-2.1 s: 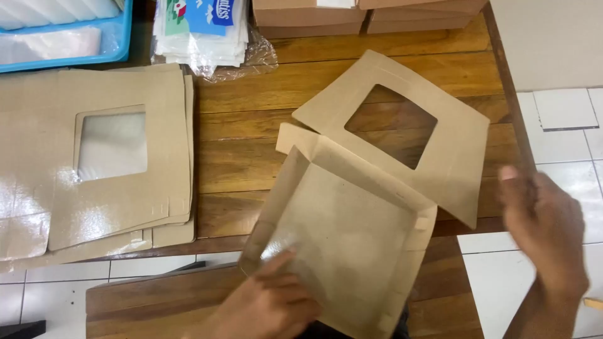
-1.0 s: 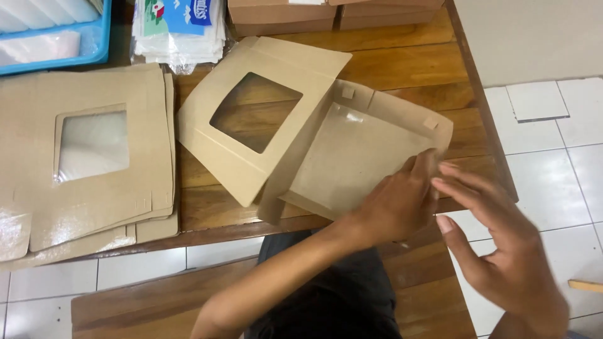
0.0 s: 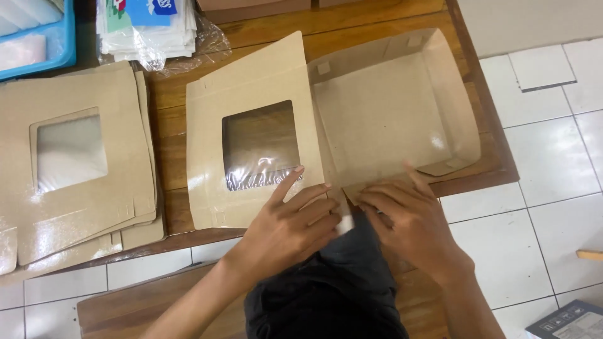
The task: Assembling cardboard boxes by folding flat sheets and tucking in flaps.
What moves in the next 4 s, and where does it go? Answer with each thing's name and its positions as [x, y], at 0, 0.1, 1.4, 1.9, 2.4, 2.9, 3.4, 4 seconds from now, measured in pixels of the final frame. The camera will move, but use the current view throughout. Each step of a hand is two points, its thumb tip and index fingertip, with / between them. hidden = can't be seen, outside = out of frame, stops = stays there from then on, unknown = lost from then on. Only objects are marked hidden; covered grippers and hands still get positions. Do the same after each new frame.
brown cardboard box with windowed lid: [332, 127] [334, 127] [325, 121] [326, 122] [329, 119] [318, 120] [317, 120] [305, 119]
left hand: [339, 225]/[330, 224] [328, 222]/[327, 219] [349, 175]/[351, 170] [378, 170]/[373, 173] [353, 175]/[359, 174] [348, 172]/[353, 174] [343, 176]/[349, 179] [335, 187]/[335, 178]
right hand: [366, 202]/[362, 202] [367, 203]/[361, 197] [366, 194]/[359, 197] [367, 181]/[365, 192] [362, 177]/[361, 193] [355, 178]/[353, 195] [355, 177]/[352, 193] [342, 176]/[339, 193]

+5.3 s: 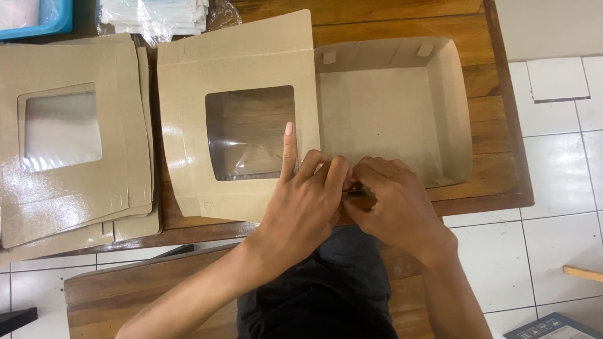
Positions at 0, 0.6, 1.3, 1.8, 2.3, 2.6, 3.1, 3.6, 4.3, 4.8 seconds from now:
brown cardboard box with windowed lid: [317, 121] [315, 113] [313, 118] [313, 117] [312, 116] [319, 120] [311, 139] [307, 143] [283, 45] outside
left hand: [311, 187]/[335, 181] [313, 185]/[335, 187] [316, 182]/[335, 179] [318, 183]/[332, 179] [322, 179]/[331, 176] [320, 188]/[332, 176] [285, 204]/[300, 206] [246, 213]/[260, 215] [198, 92]/[205, 103] outside
right hand: [354, 194]/[352, 192] [350, 194]/[353, 195] [352, 186]/[342, 185] [344, 195]/[349, 183] [348, 193]/[344, 180] [344, 198]/[348, 186] [398, 132]/[400, 100] [319, 34]/[326, 22] outside outside

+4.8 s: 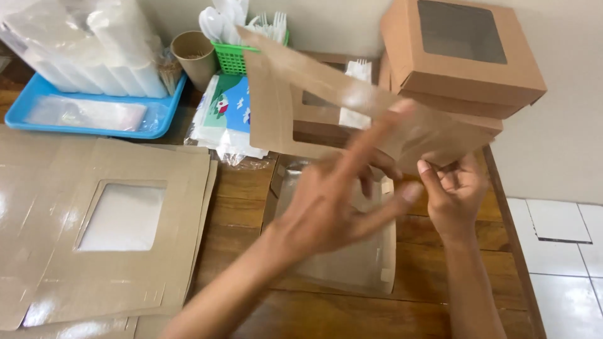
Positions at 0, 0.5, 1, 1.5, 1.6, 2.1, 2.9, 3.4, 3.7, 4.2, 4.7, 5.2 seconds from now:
brown cardboard box with windowed lid: [344, 151] [339, 166] [339, 163] [333, 163] [332, 163] [332, 161] [330, 162] [333, 165] [360, 168] [369, 165] [359, 161] [368, 149]
left hand: [416, 194]/[396, 116] [434, 206]/[420, 199] [360, 212]/[341, 206] [360, 217]/[354, 218] [358, 218]/[355, 217] [360, 210]/[356, 211] [357, 209]/[357, 216] [371, 220]/[364, 209] [378, 217]/[376, 197] [424, 276]/[421, 225] [445, 204]/[419, 162] [430, 156]/[445, 145]
right hand: [424, 162]/[429, 159] [422, 199]/[432, 171] [390, 195]/[394, 187] [395, 210]/[394, 205] [398, 211]/[395, 205] [396, 211]/[396, 208] [400, 205]/[416, 203] [412, 193]/[427, 193] [466, 171]/[462, 181] [447, 177]/[487, 159] [427, 183]/[440, 161] [403, 181]/[433, 155]

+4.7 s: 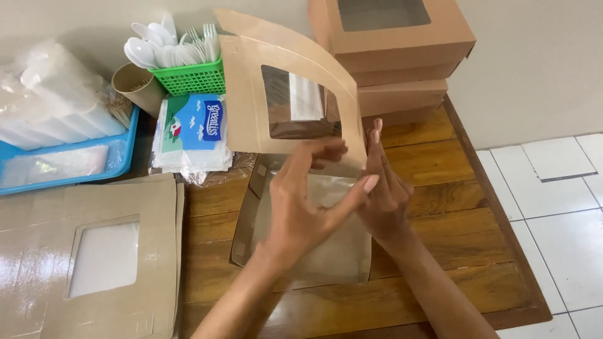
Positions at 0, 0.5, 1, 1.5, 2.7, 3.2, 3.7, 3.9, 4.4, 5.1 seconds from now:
brown cardboard box with windowed lid: [300, 155] [296, 144] [304, 138] [309, 138] [309, 140] [309, 144] [306, 139] [307, 140] [301, 151] [299, 138]
left hand: [372, 182]/[340, 147] [349, 138]/[360, 125] [364, 170]/[364, 135] [391, 172]/[367, 120] [385, 166]/[382, 160] [391, 169]/[387, 161] [388, 168]/[384, 163] [381, 165]/[378, 158] [385, 172]/[381, 158] [374, 162]/[372, 156]
right hand: [371, 161]/[374, 138] [344, 165]/[364, 134] [353, 172]/[359, 177] [383, 176]/[406, 132] [413, 162]/[409, 153] [411, 159]/[409, 153] [416, 153]/[415, 150] [412, 155]/[408, 149] [403, 160]/[398, 156] [377, 165]/[380, 156]

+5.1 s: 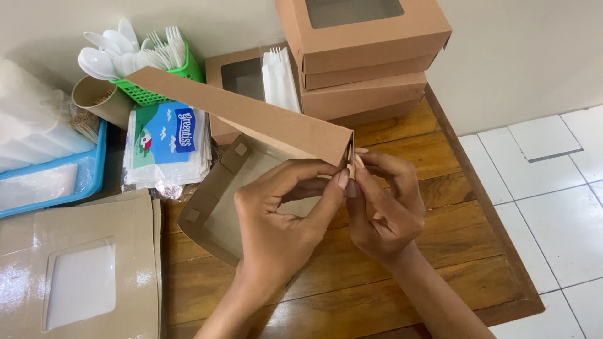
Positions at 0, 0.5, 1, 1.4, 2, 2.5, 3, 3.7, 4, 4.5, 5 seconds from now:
brown cardboard box with windowed lid: [264, 155] [256, 154] [247, 147] [244, 151] [237, 146] [238, 152] [245, 157] [290, 152] [270, 162] [260, 182] [265, 192]
left hand: [344, 179]/[342, 171] [345, 178]/[332, 167] [319, 164]/[307, 157] [317, 165]/[302, 156] [297, 154]/[284, 141] [304, 156]/[304, 151] [321, 177]/[308, 136] [190, 167]/[147, 126] [190, 163]/[137, 135] [205, 208]/[198, 205] [212, 215]/[205, 199]
right hand: [352, 176]/[353, 168] [340, 187]/[340, 165] [312, 196]/[329, 153] [307, 191]/[329, 153] [297, 206]/[299, 176] [304, 190]/[315, 198] [324, 192]/[324, 177] [369, 121]/[359, 121] [361, 111]/[367, 128] [275, 197]/[257, 198] [276, 185]/[261, 173]

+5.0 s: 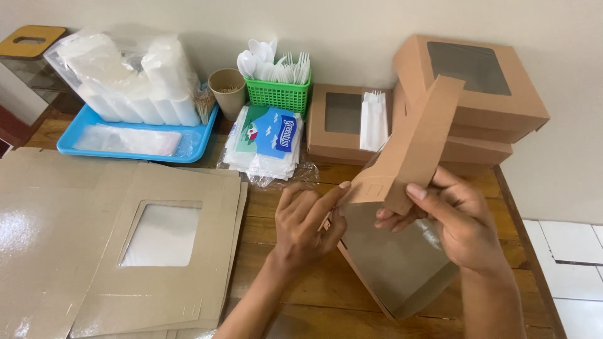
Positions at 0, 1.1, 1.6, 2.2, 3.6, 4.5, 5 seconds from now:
brown cardboard box with windowed lid: [396, 193] [419, 181] [423, 175] [424, 182] [432, 188] [436, 186] [439, 187]
left hand: [331, 201]/[344, 185] [397, 198]/[398, 189] [405, 205]/[411, 194] [393, 206]/[398, 196] stops
right hand: [415, 189]/[392, 178] [410, 204]/[421, 206] [411, 207]/[423, 208] [399, 209]/[406, 205] [399, 212]/[406, 206] [404, 205]/[412, 199] [403, 204]/[411, 201]

